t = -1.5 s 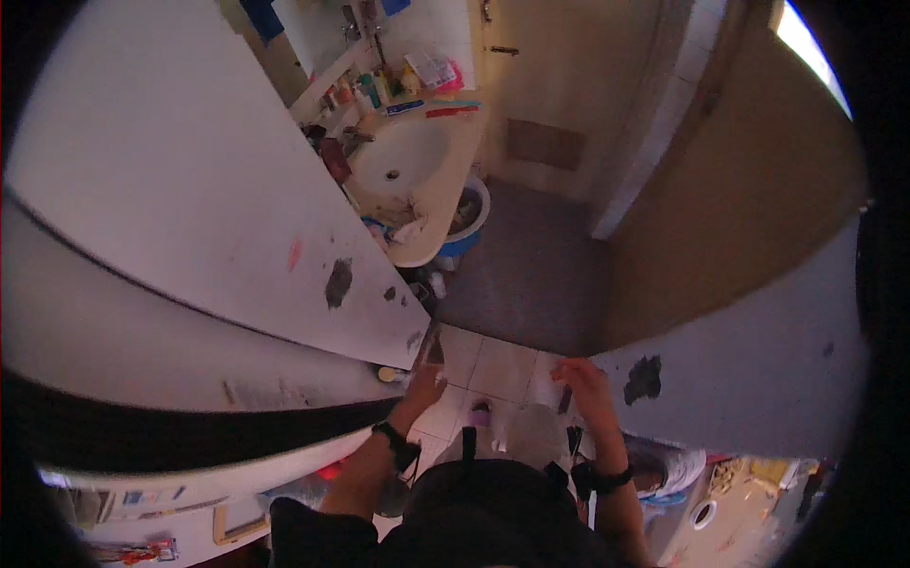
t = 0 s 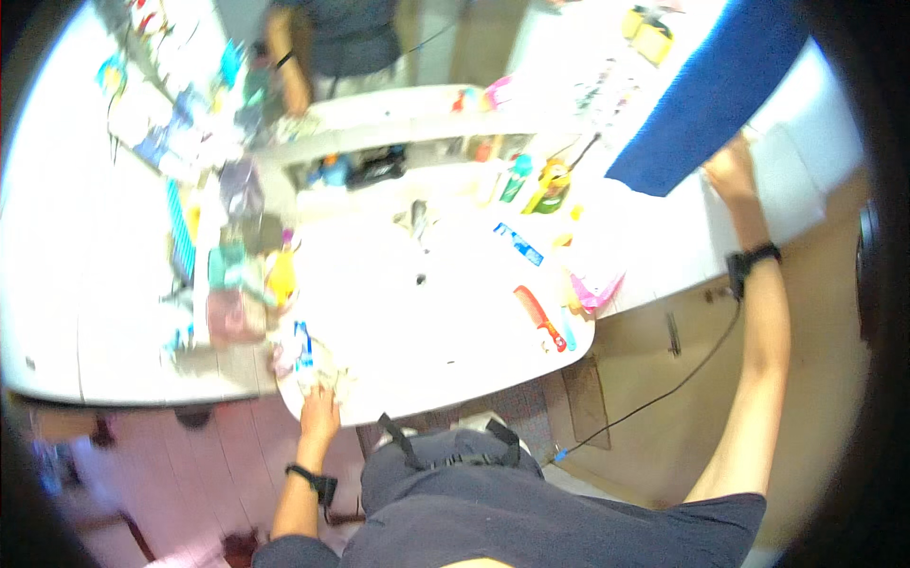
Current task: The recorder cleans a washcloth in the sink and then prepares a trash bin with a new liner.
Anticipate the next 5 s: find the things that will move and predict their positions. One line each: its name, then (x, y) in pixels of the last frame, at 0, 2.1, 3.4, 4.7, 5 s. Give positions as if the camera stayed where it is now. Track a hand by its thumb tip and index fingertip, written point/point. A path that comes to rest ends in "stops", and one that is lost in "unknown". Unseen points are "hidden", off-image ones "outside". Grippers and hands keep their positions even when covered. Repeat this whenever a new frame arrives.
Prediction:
beige washcloth: (327, 381) (402, 334) (460, 290) (434, 310) (429, 317)
left hand: (335, 405)/(331, 392) (415, 358)/(410, 353) (422, 272)/(425, 267) (424, 310)/(417, 313) (415, 323)/(404, 326)
right hand: (708, 143)/(711, 121) (427, 279)/(433, 289) (416, 207)/(428, 223) (454, 308)/(448, 292) (452, 302)/(453, 306)

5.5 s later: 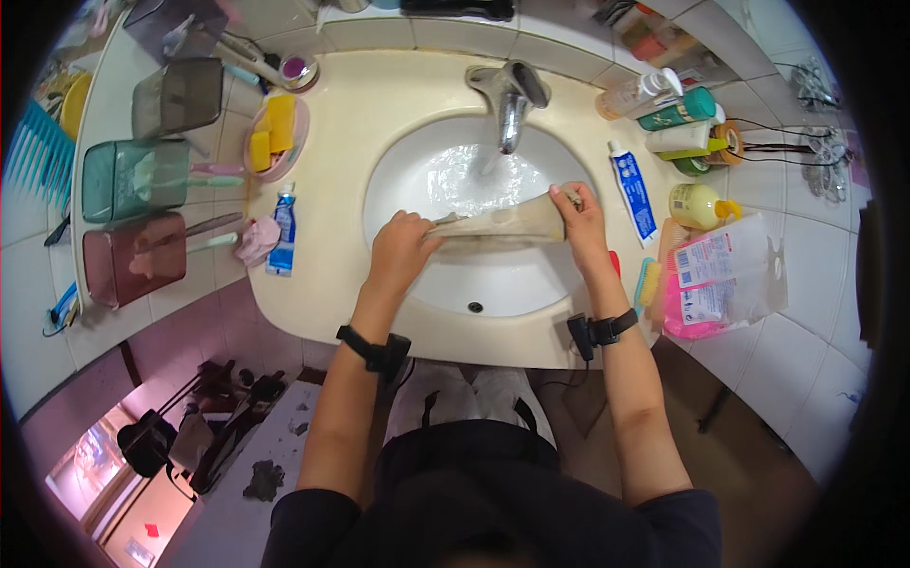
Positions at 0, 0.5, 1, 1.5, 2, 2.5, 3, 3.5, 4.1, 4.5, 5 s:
beige washcloth: (505, 223) (489, 207) (489, 207) (489, 204) (485, 204) (487, 204) (488, 199) (492, 203) (483, 220) (490, 208) (473, 199)
left hand: (444, 245)/(433, 232) (521, 280)/(518, 277) (570, 313)/(585, 314) (579, 324)/(590, 336) (521, 272)/(523, 263) (435, 193)/(432, 191) (486, 232)/(495, 219) (465, 219)/(455, 194) (455, 226)/(449, 221) (432, 190)/(431, 178) (435, 200)/(421, 186)
right hand: (557, 188)/(556, 193) (543, 181)/(556, 166) (566, 161)/(555, 161) (534, 181)/(540, 182) (523, 215)/(526, 203) (467, 331)/(453, 331) (438, 333)/(429, 353) (526, 135)/(535, 83) (506, 216)/(514, 206) (550, 204)/(554, 207) (493, 185)/(500, 179)

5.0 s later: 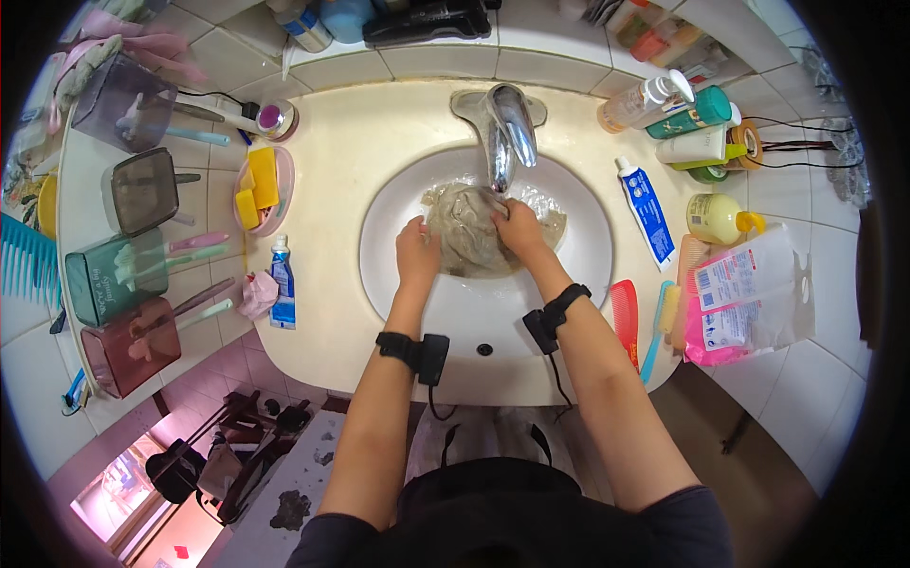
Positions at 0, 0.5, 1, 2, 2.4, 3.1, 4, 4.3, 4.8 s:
beige washcloth: (476, 227) (491, 244) (490, 263) (474, 234) (446, 226) (488, 251) (476, 252) (489, 219) (476, 263)
left hand: (436, 233)/(421, 218) (440, 266)/(431, 257) (483, 284)/(488, 286) (426, 239)/(414, 223) (429, 239)/(453, 231) (465, 249)/(483, 249) (467, 253)/(484, 245) (458, 258)/(427, 241) (472, 244)/(492, 238)
right hand: (496, 211)/(502, 203) (544, 228)/(545, 220) (491, 318)/(485, 304) (519, 244)/(532, 227) (447, 249)/(454, 239) (493, 198)/(493, 207) (466, 260)/(478, 269) (520, 208)/(529, 203) (471, 250)/(478, 241)

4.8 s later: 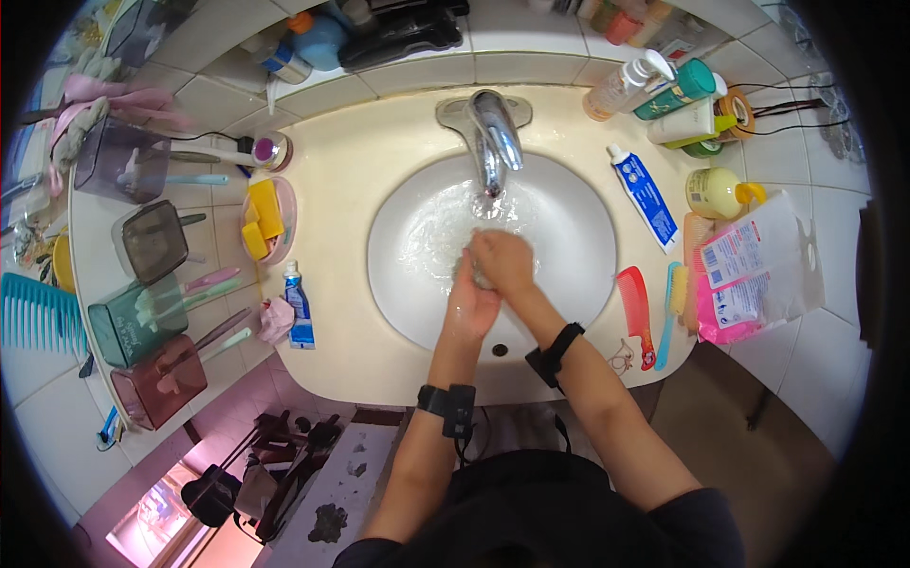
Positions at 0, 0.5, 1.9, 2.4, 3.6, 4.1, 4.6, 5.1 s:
beige washcloth: (473, 268) (490, 263) (454, 268) (480, 261) (500, 252) (479, 282) (478, 239) (510, 304)
left hand: (465, 251)/(485, 242) (474, 269)/(481, 259) (437, 253)/(457, 242) (486, 255)/(499, 243) (482, 262)/(491, 255) (466, 265)/(473, 245) (450, 263)/(469, 274) (505, 293)/(518, 294)
right hand: (466, 257)/(471, 247) (500, 212)/(509, 207) (443, 295)/(447, 278) (487, 248)/(497, 255) (497, 219)/(510, 228) (466, 291)/(477, 285) (488, 252)/(489, 235) (513, 268)/(516, 257)

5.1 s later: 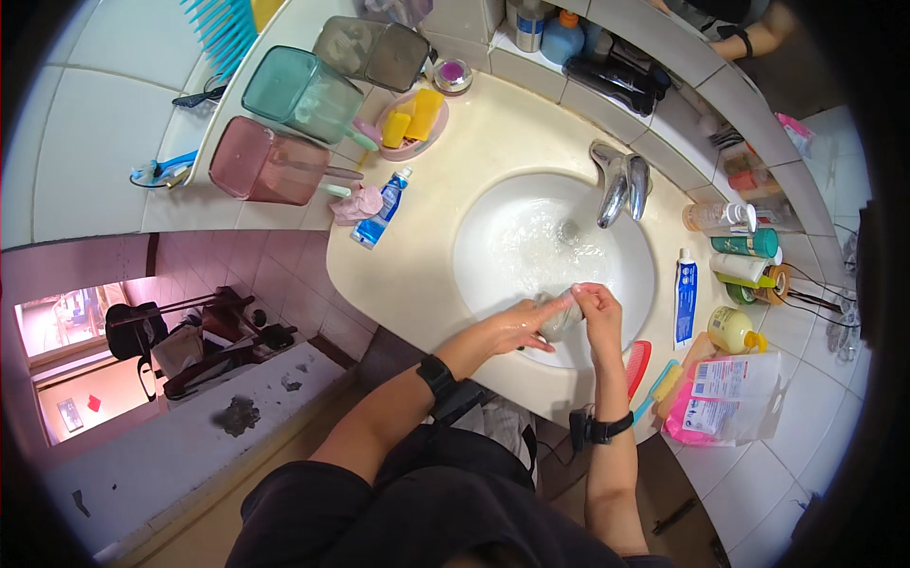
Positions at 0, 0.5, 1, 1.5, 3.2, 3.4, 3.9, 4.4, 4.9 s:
beige washcloth: (559, 317) (572, 336) (561, 333) (548, 329) (450, 328) (338, 359) (219, 369) (142, 294) (126, 264)
crumpled pink and red wrapper: (357, 206) (357, 206) (357, 206) (357, 206) (357, 206) (349, 212) (278, 288) (133, 269) (115, 234)
left hand: (570, 303)/(566, 314) (574, 329)/(584, 328) (562, 315)/(556, 294) (565, 319)/(569, 324) (469, 360)/(449, 342) (354, 381)/(344, 375) (214, 363)/(220, 358) (138, 294)/(142, 289) (129, 281)/(129, 281)
right hand: (578, 293)/(581, 288) (599, 276)/(575, 298) (581, 267)/(566, 282) (589, 274)/(570, 270) (454, 277)/(458, 259) (381, 238)/(374, 228) (302, 303)/(302, 291) (141, 268)/(147, 268) (122, 241)/(124, 237)

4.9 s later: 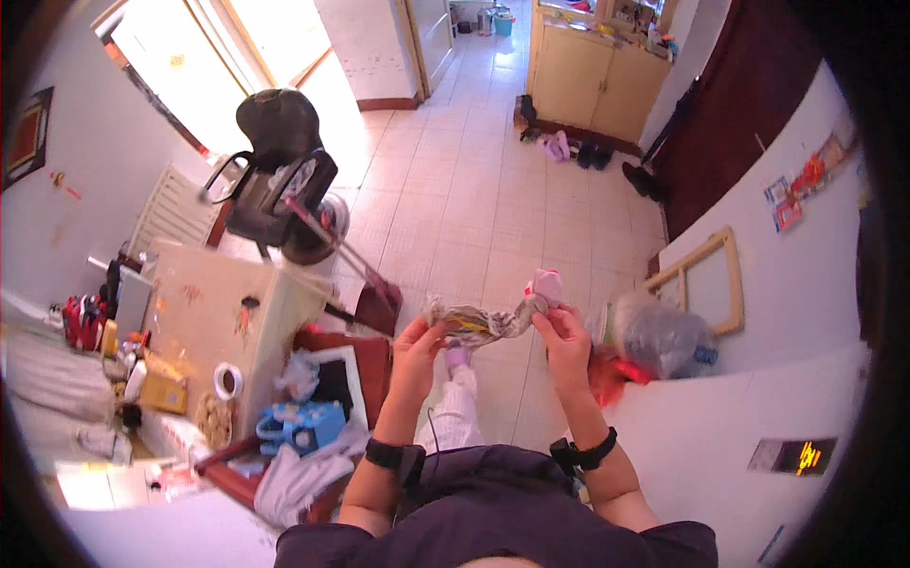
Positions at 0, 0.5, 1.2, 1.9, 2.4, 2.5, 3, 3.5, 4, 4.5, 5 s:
beige washcloth: (481, 322) (463, 172) (467, 33) outside outside outside outside outside outside outside (500, 4)
crumpled pink and red wrapper: (545, 285) (455, 125) (442, 18) outside outside outside outside outside outside (518, 8) (511, 18)
left hand: (439, 324)/(438, 319) (461, 182)/(472, 187) (447, 25)/(458, 37) outside/(467, 2) outside outside outside outside outside outside (500, 3)/(500, 5)
right hand: (535, 318)/(538, 314) (467, 151)/(471, 148) (461, 28)/(450, 27) outside outside outside outside outside outside (518, 9)/(522, 11) (511, 19)/(513, 20)

